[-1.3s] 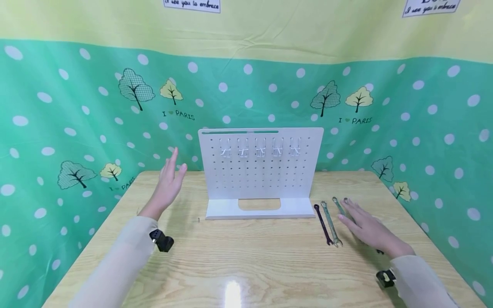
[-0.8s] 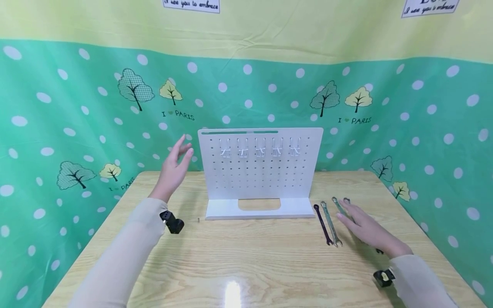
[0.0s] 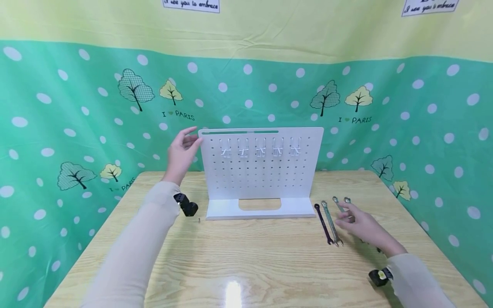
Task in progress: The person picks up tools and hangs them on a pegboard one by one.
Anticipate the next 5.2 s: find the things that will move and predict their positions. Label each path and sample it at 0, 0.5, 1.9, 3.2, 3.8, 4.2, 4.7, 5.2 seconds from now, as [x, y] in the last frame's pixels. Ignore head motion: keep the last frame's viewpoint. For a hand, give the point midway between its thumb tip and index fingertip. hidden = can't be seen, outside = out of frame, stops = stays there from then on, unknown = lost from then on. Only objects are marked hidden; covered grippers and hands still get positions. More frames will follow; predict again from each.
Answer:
small black combination wrench: [324, 224] [324, 224] [323, 222] [326, 222] [324, 213] [305, 207] [278, 205] [253, 202]
right hand: [336, 213] [330, 218] [320, 222] [323, 222] [319, 209] [301, 203] [272, 203] [247, 199]

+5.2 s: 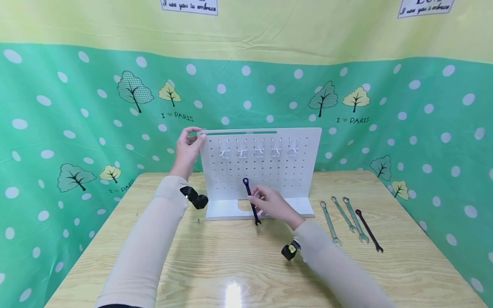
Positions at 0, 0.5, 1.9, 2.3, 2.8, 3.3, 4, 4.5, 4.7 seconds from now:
small black combination wrench: [252, 202] [233, 193] [225, 175] [225, 168] stops
right hand: [246, 199] [227, 190] [220, 174] [222, 171] [226, 172] [238, 181] [272, 189] [302, 201] [313, 204]

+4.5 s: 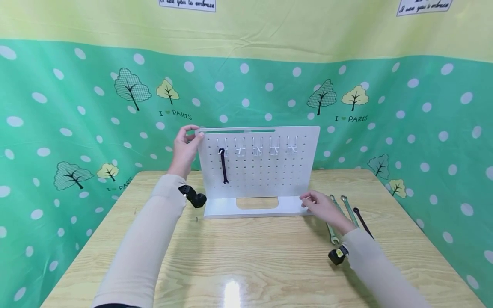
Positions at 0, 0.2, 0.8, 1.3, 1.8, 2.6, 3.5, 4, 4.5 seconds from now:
medium silver combination wrench: [328, 222] [328, 222] [328, 222] [328, 222] [328, 222] [327, 221] [328, 221] [327, 217] [318, 210]
right hand: [301, 200] [311, 203] [325, 215] [325, 219] [326, 223] [325, 222] [325, 220] [324, 214] [317, 209]

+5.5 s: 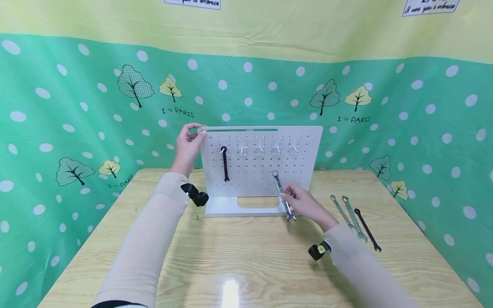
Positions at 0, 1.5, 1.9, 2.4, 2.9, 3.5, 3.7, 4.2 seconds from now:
medium silver combination wrench: [283, 196] [248, 179] [248, 178] [244, 173] [243, 168] stops
right hand: [280, 196] [243, 177] [243, 177] [240, 176] [242, 176] [246, 180] [249, 182] [266, 189]

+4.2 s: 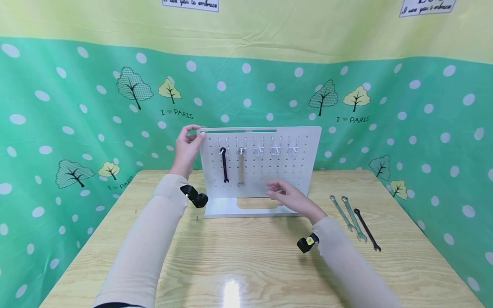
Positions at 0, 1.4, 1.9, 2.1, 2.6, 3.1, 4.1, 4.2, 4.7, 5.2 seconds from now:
right hand: [265, 189] [338, 205] [340, 207] [340, 208] [340, 211] [339, 214] [341, 215] [340, 215] [341, 211] [335, 206]

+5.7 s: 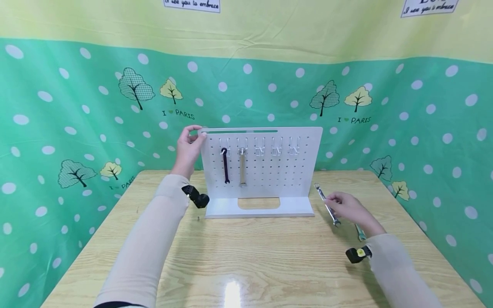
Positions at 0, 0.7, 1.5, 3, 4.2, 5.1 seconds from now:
small silver combination wrench: [327, 205] [301, 198] [271, 181] [262, 170] [260, 165] [260, 165]
right hand: [323, 203] [297, 196] [267, 178] [259, 169] [267, 173] [308, 193]

